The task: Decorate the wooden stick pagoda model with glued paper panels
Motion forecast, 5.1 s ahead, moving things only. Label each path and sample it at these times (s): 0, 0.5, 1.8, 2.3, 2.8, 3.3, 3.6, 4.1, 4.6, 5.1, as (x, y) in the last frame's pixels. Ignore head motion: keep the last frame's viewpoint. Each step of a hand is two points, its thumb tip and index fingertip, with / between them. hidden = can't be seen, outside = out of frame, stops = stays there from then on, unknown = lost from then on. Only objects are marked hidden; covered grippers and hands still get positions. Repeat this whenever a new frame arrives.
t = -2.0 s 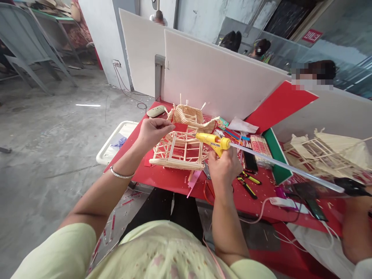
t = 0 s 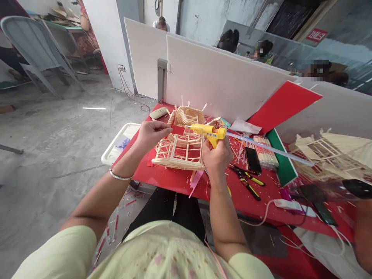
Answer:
yellow hot glue gun: (210, 133) (209, 132) (215, 136) (219, 137) (223, 139) (245, 184) (240, 182) stops
red paper panel: (178, 130) (178, 130) hidden (184, 131) (187, 131) (189, 132) stops
right hand: (209, 141)/(213, 138) (210, 142)/(213, 137) (217, 146)/(220, 142) (220, 146)/(222, 142) (215, 144)/(225, 143) (238, 188)/(239, 189) (238, 178)/(240, 175) (191, 136)/(194, 126) (191, 135)/(193, 127) (192, 133)/(193, 126)

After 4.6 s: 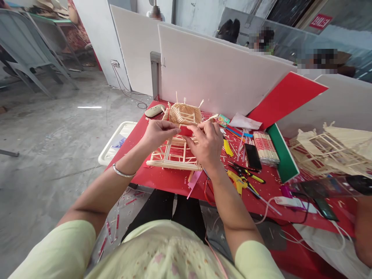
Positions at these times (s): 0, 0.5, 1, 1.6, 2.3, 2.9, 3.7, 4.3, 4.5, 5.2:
right hand: (186, 135)/(189, 126) (188, 132)/(189, 126) (188, 133)/(189, 125) (188, 133)/(188, 126) (189, 132)/(188, 125) (191, 134)/(192, 126) (190, 134)/(193, 125) (193, 129)/(197, 130) (192, 130)/(197, 130) (192, 134)/(195, 141)

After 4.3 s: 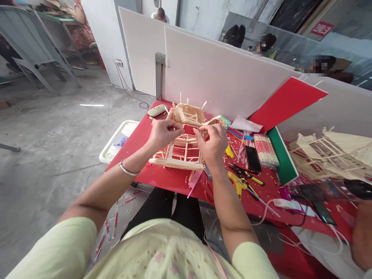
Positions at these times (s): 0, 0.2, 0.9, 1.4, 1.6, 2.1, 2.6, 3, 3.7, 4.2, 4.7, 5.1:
small pink paper panel: hidden hidden hidden hidden hidden hidden hidden hidden (174, 190) (187, 183) (191, 184) (181, 177)
left hand: (184, 131)/(177, 133) (183, 131)/(177, 134) (178, 130)/(178, 131) (181, 132)/(183, 129) (181, 132)/(184, 129) (182, 132)/(184, 127) (160, 145)/(164, 140) (185, 179)/(178, 190) (176, 175)/(178, 178) (173, 182)/(180, 179) (174, 177)/(175, 172) (171, 176)/(170, 171)
right hand: (196, 129)/(200, 130) (195, 130)/(200, 130) (196, 133)/(198, 141) (194, 134)/(193, 133) (194, 133)/(192, 131) (194, 133)/(193, 130) (210, 154)/(208, 159) (196, 189)/(195, 188) (179, 194)/(176, 192) (192, 187)/(190, 187) (195, 187)/(193, 187) (189, 177)/(191, 175)

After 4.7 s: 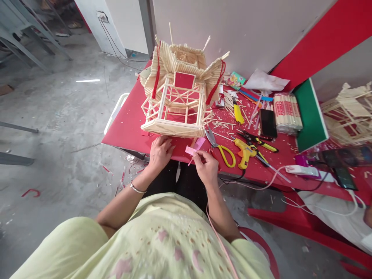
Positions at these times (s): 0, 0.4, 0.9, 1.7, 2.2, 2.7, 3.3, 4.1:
small pink paper panel: (191, 151) (181, 145) stops
flat wooden craft stick: (194, 143) hidden hidden (199, 161) (203, 162) (203, 160) (226, 114) (226, 114)
left hand: (173, 145)/(174, 141) (170, 145)/(169, 140) (169, 144)/(170, 144) (189, 155)/(192, 152) (191, 157)/(195, 159) (193, 157)/(197, 153) (175, 146)/(175, 142) (178, 146)/(176, 145)
right hand: (194, 153)/(193, 154) (189, 144)/(192, 143) (195, 144)/(196, 145) (208, 169)/(203, 164) (210, 165)/(203, 164) (212, 161)/(205, 163) (206, 142)/(203, 143) (182, 146)/(184, 144)

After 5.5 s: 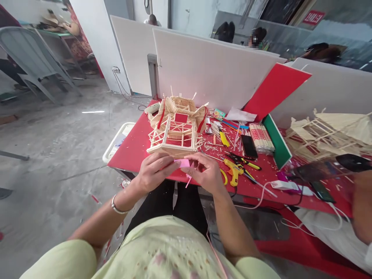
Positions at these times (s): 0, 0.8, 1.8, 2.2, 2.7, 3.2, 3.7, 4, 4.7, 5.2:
yellow hot glue gun: (234, 170) (234, 170) (230, 146) (227, 127) (207, 115) (204, 117) (203, 117) (202, 118) (211, 115) (211, 117)
small pink paper panel: (183, 163) (193, 140) (177, 128) (179, 126) (176, 124) (174, 124) stops
left hand: (172, 169)/(182, 166) (190, 142)/(184, 145) (165, 129)/(167, 131) (168, 127)/(166, 132) (165, 125)/(166, 130) (166, 126)/(165, 131) (166, 126)/(165, 132) (165, 128)/(165, 133) (163, 128)/(166, 132) (162, 126)/(164, 129)
right hand: (181, 169)/(184, 160) (196, 146)/(198, 133) unknown

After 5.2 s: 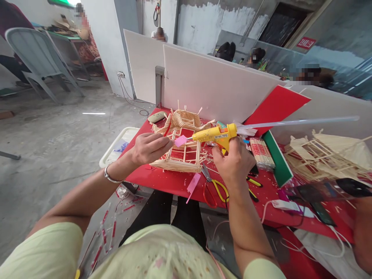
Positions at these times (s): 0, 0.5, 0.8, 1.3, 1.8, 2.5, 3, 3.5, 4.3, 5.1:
yellow hot glue gun: (219, 136) (210, 139) (209, 140) (210, 138) (212, 137) (206, 139) (209, 142) (216, 141) (209, 149) (214, 151)
right hand: (218, 144)/(226, 138) (213, 148)/(218, 142) (213, 149)/(217, 144) (213, 146)/(217, 140) (214, 146)/(220, 141) (209, 149)/(214, 143) (211, 150)/(216, 145) (215, 149)/(220, 148) (209, 152)/(218, 142) (211, 153)/(222, 144)

